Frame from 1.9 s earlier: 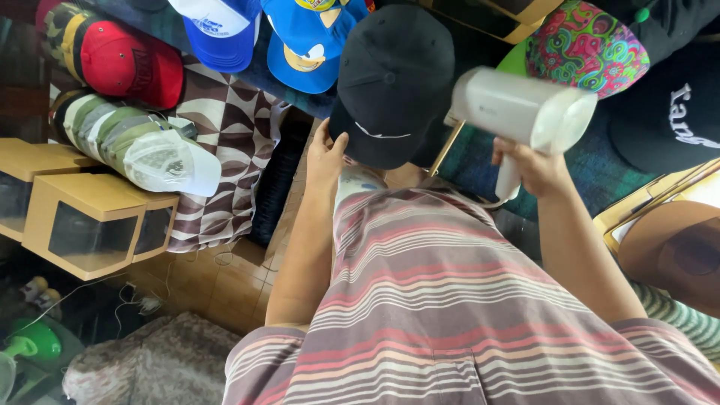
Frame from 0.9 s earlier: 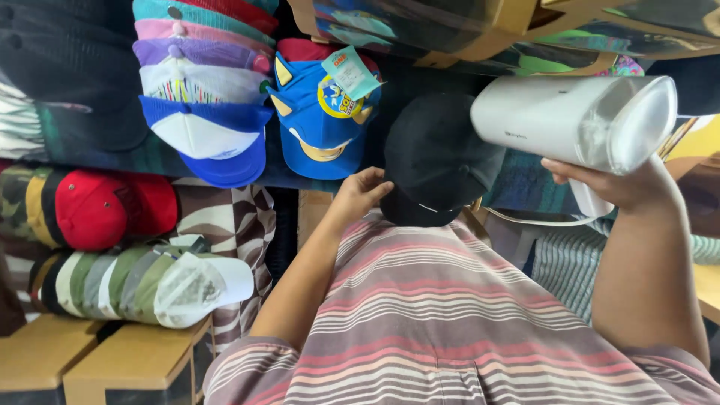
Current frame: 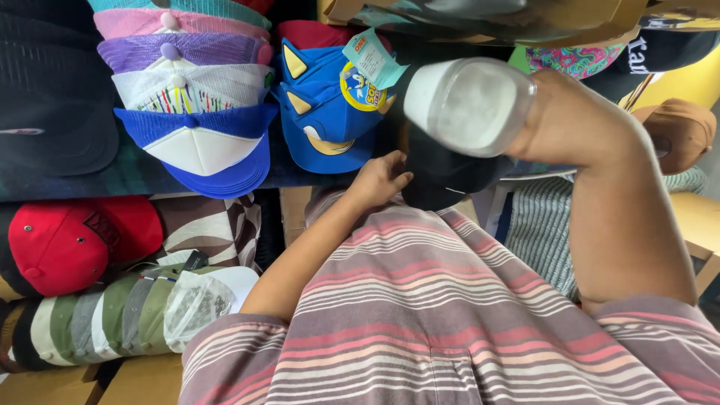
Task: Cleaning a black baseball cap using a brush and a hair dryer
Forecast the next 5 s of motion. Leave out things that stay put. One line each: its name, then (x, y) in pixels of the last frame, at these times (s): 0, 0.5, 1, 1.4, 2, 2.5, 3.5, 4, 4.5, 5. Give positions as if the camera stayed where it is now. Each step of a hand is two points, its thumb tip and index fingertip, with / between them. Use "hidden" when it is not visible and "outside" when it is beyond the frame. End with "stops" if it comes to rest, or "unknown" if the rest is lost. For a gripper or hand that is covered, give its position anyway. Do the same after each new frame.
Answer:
black baseball cap with white logo: (444, 171) (452, 195) (440, 163) (461, 144) (453, 140) (453, 137) (445, 133) (440, 134) (443, 155) (431, 127)
white hair dryer: (468, 107) (409, 163) (502, 126) (610, 89) (597, 113) (621, 108) (584, 152) (597, 163) (548, 162) (495, 230)
left hand: (410, 176)/(405, 168) (407, 180)/(404, 173) (407, 184)/(404, 176) (415, 179)/(414, 175) (419, 177)/(420, 170) (420, 177)/(417, 177) (418, 195)/(416, 197) (407, 191)/(398, 190) (415, 179)/(412, 175) (400, 175)/(397, 177)
right hand: (484, 139)/(474, 95) (435, 174)/(419, 117) (521, 155)/(523, 100) (588, 139)/(603, 98) (577, 149)/(601, 102) (589, 138)/(595, 141) (566, 175)/(566, 163) (575, 188)/(579, 177) (529, 187)/(551, 166) (466, 240)/(490, 222)

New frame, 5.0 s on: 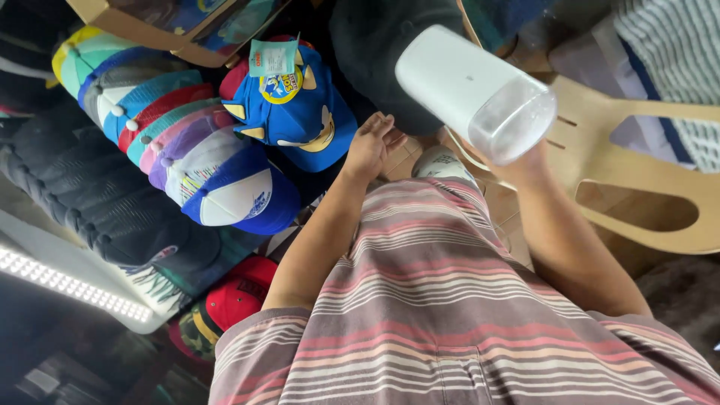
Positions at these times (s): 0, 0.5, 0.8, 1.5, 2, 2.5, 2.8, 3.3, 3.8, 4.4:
black baseball cap with white logo: (382, 56) (403, 61) (400, 64) (395, 61) (390, 59) (394, 55) (396, 54) (398, 50) (397, 51) (388, 56)
white hair dryer: (475, 96) (473, 150) (464, 155) (436, 154) (497, 135) (525, 121) (530, 104) (548, 65) outside outside
left hand: (392, 118)/(393, 121) (385, 116)/(398, 118) (380, 119)/(392, 130) (356, 124)/(388, 122) (359, 121)/(392, 124) (366, 118)/(394, 123) (372, 117)/(396, 119) (380, 111)/(384, 109) (402, 112)/(399, 121) (356, 102)/(356, 104)
right hand: (453, 128)/(462, 92) (439, 174)/(448, 140) (438, 179)/(446, 145) (446, 178)/(443, 146) (473, 151)/(463, 163) (500, 138)/(496, 153) (504, 123)/(504, 124) (523, 92)/(525, 86) (539, 32)/(542, 35) outside

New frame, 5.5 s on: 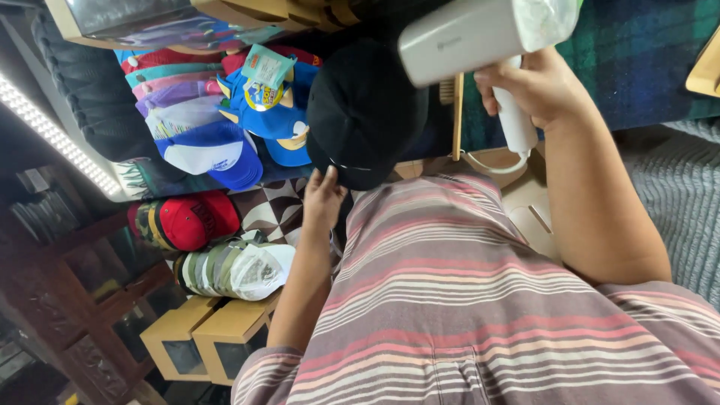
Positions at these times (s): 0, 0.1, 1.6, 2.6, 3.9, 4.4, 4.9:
black baseball cap with white logo: (366, 115) (366, 118) (385, 100) (369, 114) (382, 106) (384, 103) (378, 111)
white hair dryer: (487, 39) (475, 55) (491, 184) (321, 209) (397, 215) (507, 176) (560, 106)
left hand: (333, 171)/(332, 167) (348, 177)/(344, 177) (420, 171)/(424, 172) (304, 138)/(322, 128) (340, 149)/(357, 151) (408, 159)/(411, 162) (367, 167)/(361, 174)
right hand: (481, 78)/(481, 71) (473, 87)/(475, 83) (461, 192)/(458, 203) (328, 222)/(342, 207) (425, 227)/(453, 216) (507, 192)/(558, 178) (532, 146)/(601, 114)

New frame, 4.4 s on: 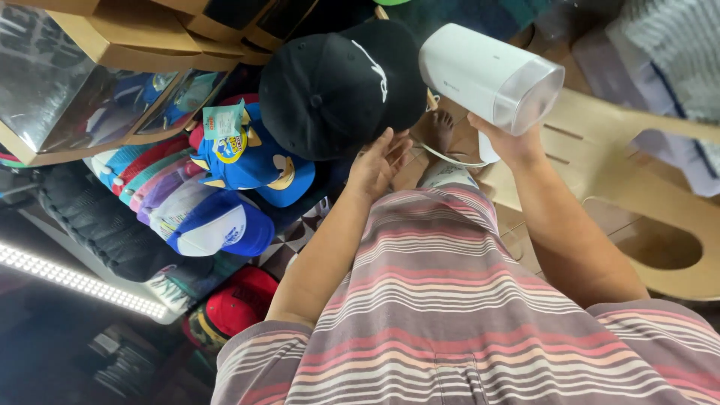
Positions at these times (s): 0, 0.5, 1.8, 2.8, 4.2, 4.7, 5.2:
black baseball cap with white logo: (341, 92) (342, 105) (305, 105) (318, 105) (342, 98) stops
white hair dryer: (491, 81) outside outside stops
left hand: (392, 129)/(397, 132) (359, 160)/(358, 169) (258, 118)/(240, 97) (246, 100)/(255, 74) (323, 154)/(330, 151) (319, 154)/(349, 154) (328, 157)/(350, 148)
right hand: (502, 99)/(543, 53) (498, 43)/outside (309, 64)/(294, 22) (308, 29)/(299, 23) (403, 101)/(396, 100) (403, 99)/(394, 107) (400, 98)/(385, 118)

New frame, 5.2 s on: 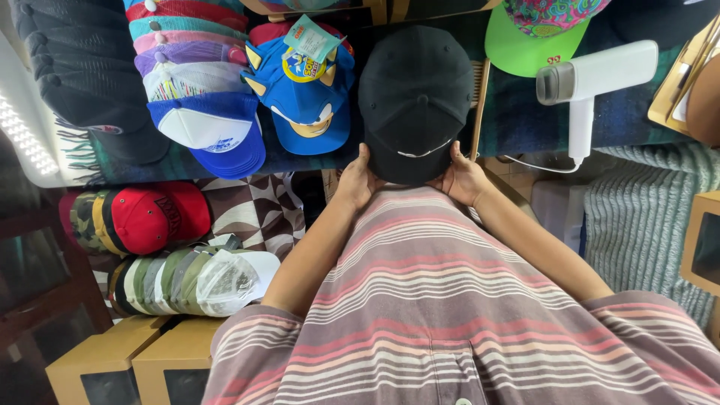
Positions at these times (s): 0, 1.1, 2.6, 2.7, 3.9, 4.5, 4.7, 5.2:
left hand: (366, 143)/(383, 148) (353, 90)/(358, 65) (389, 51)/(397, 30) (388, 52)/(397, 31) (374, 25)/(404, 30) (379, 149)/(380, 143) (389, 154)/(386, 147) (389, 160)/(386, 147)
right hand: (457, 140)/(433, 146) (468, 81)/(463, 51) (436, 49)/(432, 24) (438, 49)/(433, 25) (450, 24)/(424, 28) (450, 145)/(449, 134) (444, 148)/(443, 137) (444, 158)/(444, 142)

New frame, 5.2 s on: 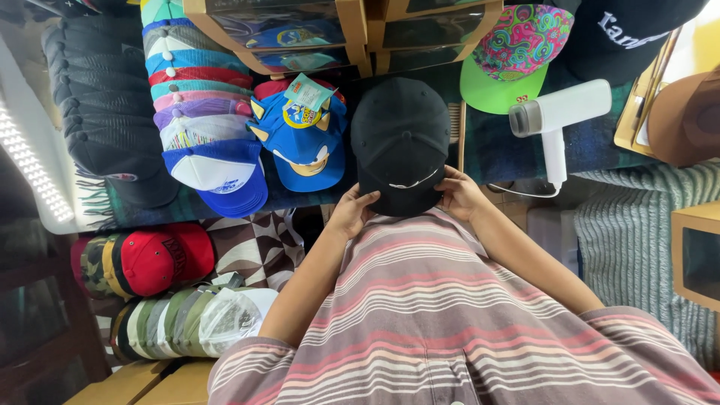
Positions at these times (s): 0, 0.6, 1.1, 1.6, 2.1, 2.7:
black baseball cap with white logo: (401, 145) (402, 144) (402, 143) (409, 123) (425, 152) (425, 157)
left hand: (383, 190)/(379, 179) (384, 191)/(380, 179) (384, 194)/(379, 180) (386, 192)/(376, 180) (357, 184)/(360, 180) (368, 165)/(374, 155)
right hand: (434, 187)/(433, 173) (436, 188)/(432, 171) (440, 188)/(436, 169) (446, 185)/(443, 165) (506, 102)/(493, 85) (458, 120)/(457, 130)

